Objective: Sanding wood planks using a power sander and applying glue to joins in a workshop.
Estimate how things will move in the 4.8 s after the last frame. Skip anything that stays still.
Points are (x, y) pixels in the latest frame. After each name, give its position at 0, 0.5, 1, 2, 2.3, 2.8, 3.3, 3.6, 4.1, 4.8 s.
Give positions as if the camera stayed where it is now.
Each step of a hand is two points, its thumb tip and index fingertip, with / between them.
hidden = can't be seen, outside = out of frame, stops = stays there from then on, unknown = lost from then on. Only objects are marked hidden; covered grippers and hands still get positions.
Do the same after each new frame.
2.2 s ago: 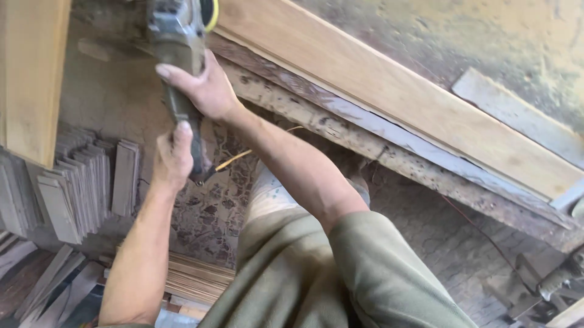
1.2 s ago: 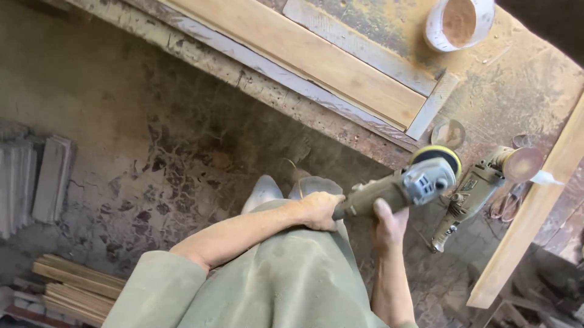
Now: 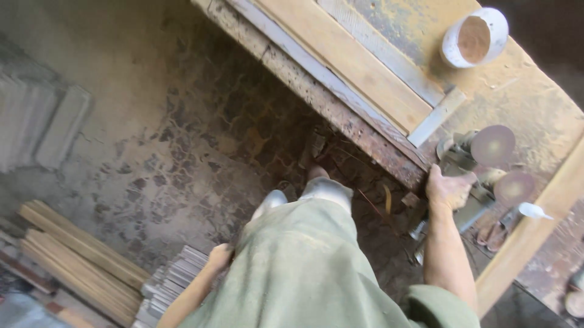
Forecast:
power sander with yellow-rimmed disc: (459, 166) (449, 176) (463, 182) (446, 196) stops
wide grooved wooden plank: (342, 56) (342, 56) (342, 56) (264, 29) (270, 24) (301, 44) (324, 77) stops
left hand: (233, 248)/(233, 255) (241, 121)/(234, 126) (253, 116)/(247, 120) (285, 37)/(284, 25) (292, 22)/(288, 7) (309, 42)/(304, 24) (351, 141)/(347, 128) (350, 183)/(338, 167) (347, 224)/(336, 208) (341, 300)/(337, 284)
right hand: (437, 165)/(466, 178) (427, 164)/(464, 168) (437, 171)/(476, 177) (328, 188)/(326, 189) (324, 179)/(318, 183) (352, 185)/(347, 188) (496, 266)/(493, 269) (447, 234)/(446, 240) (414, 290)/(420, 281) outside

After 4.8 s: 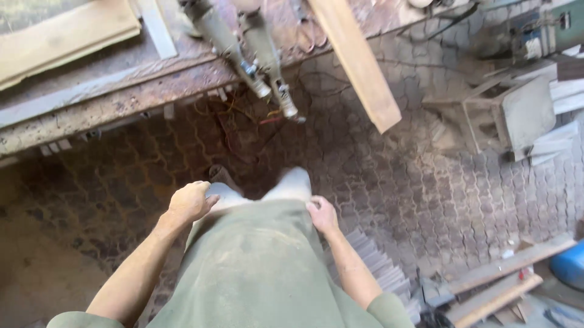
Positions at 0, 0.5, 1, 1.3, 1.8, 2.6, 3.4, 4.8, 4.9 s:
square piece of sandpaper: hidden hidden hidden hidden outside (479, 18) (327, 87) outside outside
left hand: (215, 199)/(207, 193) (351, 143)/(343, 136) outside outside outside (470, 51)/(475, 56) (324, 95)/(309, 108) (345, 124)/(339, 131) (349, 132)/(343, 136)
right hand: (308, 205)/(311, 200) (398, 220)/(395, 220) (444, 202)/(437, 196) (472, 221)/(468, 224) (514, 79)/(504, 81) outside (334, 84)/(336, 81) outside outside

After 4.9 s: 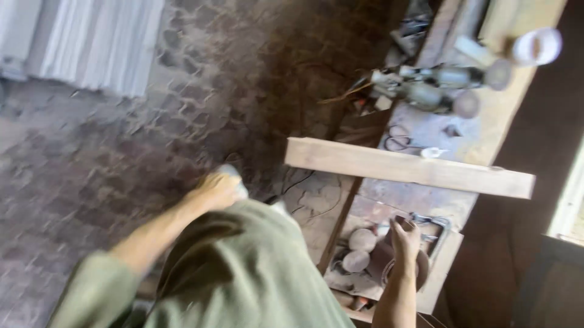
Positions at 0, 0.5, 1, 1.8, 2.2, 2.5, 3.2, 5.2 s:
wide grooved wooden plank: (502, 20) (502, 20) (502, 20) (502, 20) (502, 20) (502, 20) outside outside
square piece of sandpaper: (402, 225) (401, 243) stops
left hand: (240, 195)/(235, 188) (170, 172)/(156, 164) (206, 94)/(198, 93) outside outside outside outside outside
right hand: (392, 224)/(397, 225) (352, 129)/(353, 136) (329, 73)/(335, 68) (422, 37)/(429, 39) (446, 75)/(443, 79) outside outside (461, 130)/(456, 130)

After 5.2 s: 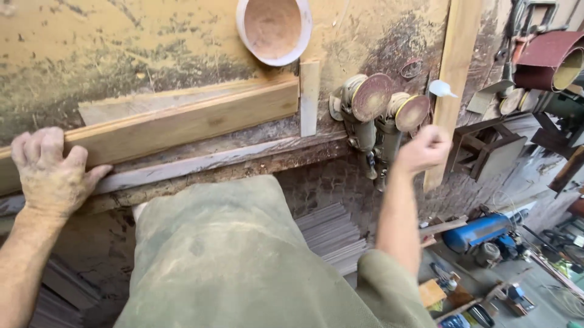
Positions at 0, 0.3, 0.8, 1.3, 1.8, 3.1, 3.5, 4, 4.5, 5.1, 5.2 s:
wide grooved wooden plank: (146, 129) (89, 171) (82, 183) (59, 193) (48, 194) (35, 190) (30, 191) (20, 198) (31, 206) outside outside
small white glue bottle: (441, 88) (432, 95) (406, 114) (173, 146) (166, 142) (187, 133) (190, 134) (165, 141) (237, 162) (204, 224) (180, 232)
left hand: (103, 168)/(76, 157) (95, 194)/(61, 191) (107, 195)/(82, 187) (71, 187)/(55, 194) (69, 187)/(53, 191) (74, 183)/(56, 184) (76, 187)/(57, 185) (72, 186)/(55, 186) (89, 201)/(62, 183) (98, 229)/(90, 230) (144, 239)/(127, 231)

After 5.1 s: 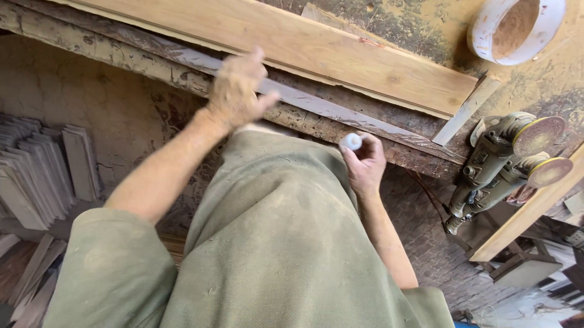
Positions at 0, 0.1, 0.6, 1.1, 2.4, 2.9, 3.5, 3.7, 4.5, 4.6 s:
wide grooved wooden plank: (269, 41) (269, 41) (269, 41) (255, 36) (337, 31) (410, 22) stops
small white glue bottle: (351, 143) (330, 137) (306, 132) (283, 112) (352, 104) (357, 94) (358, 95) (359, 90) (374, 93) (377, 90)
left hand: (278, 90)/(265, 87) (294, 125)/(283, 109) (316, 139)/(303, 125) (299, 121)/(286, 117) (359, 114)/(345, 103) (363, 105)/(358, 89) (367, 103)/(358, 90) (369, 100)/(357, 85) (383, 100)/(366, 98) (384, 99)/(367, 99)
right hand: (342, 148)/(358, 135) (321, 142)/(340, 129) (452, 106)/(468, 93) (392, 119)/(416, 71) (403, 132)/(433, 122) (540, 52)/(534, 52) (531, 8)/(541, 5) (548, 18)/(539, 25) (391, 120)/(440, 87) (398, 123)/(448, 95)

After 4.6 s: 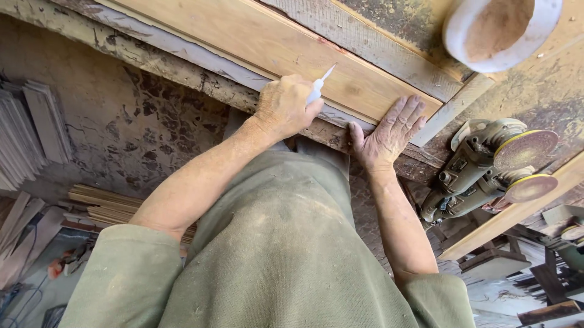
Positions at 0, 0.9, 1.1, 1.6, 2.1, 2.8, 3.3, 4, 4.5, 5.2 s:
small white glue bottle: (316, 89) (269, 88) (222, 89) (332, 98) (320, 99) (148, 57) (47, 3) outside (210, 69) (472, 175)
left hand: (321, 101)/(306, 98) (280, 94)/(274, 95) (240, 97)/(232, 85) (337, 107)/(323, 104) (327, 107)/(316, 101) (157, 67)/(149, 59) (53, 9)/(51, 5) outside (196, 72)/(201, 71) (297, 156)/(290, 143)
right hand: (347, 124)/(401, 98) (299, 97)/(337, 64) (234, 95)/(240, 48) (399, 132)/(455, 112) (403, 135)/(457, 112) (214, 93)/(212, 46) (183, 39)/outside (183, 76)/(183, 52) (202, 77)/(220, 48) (466, 167)/(484, 171)

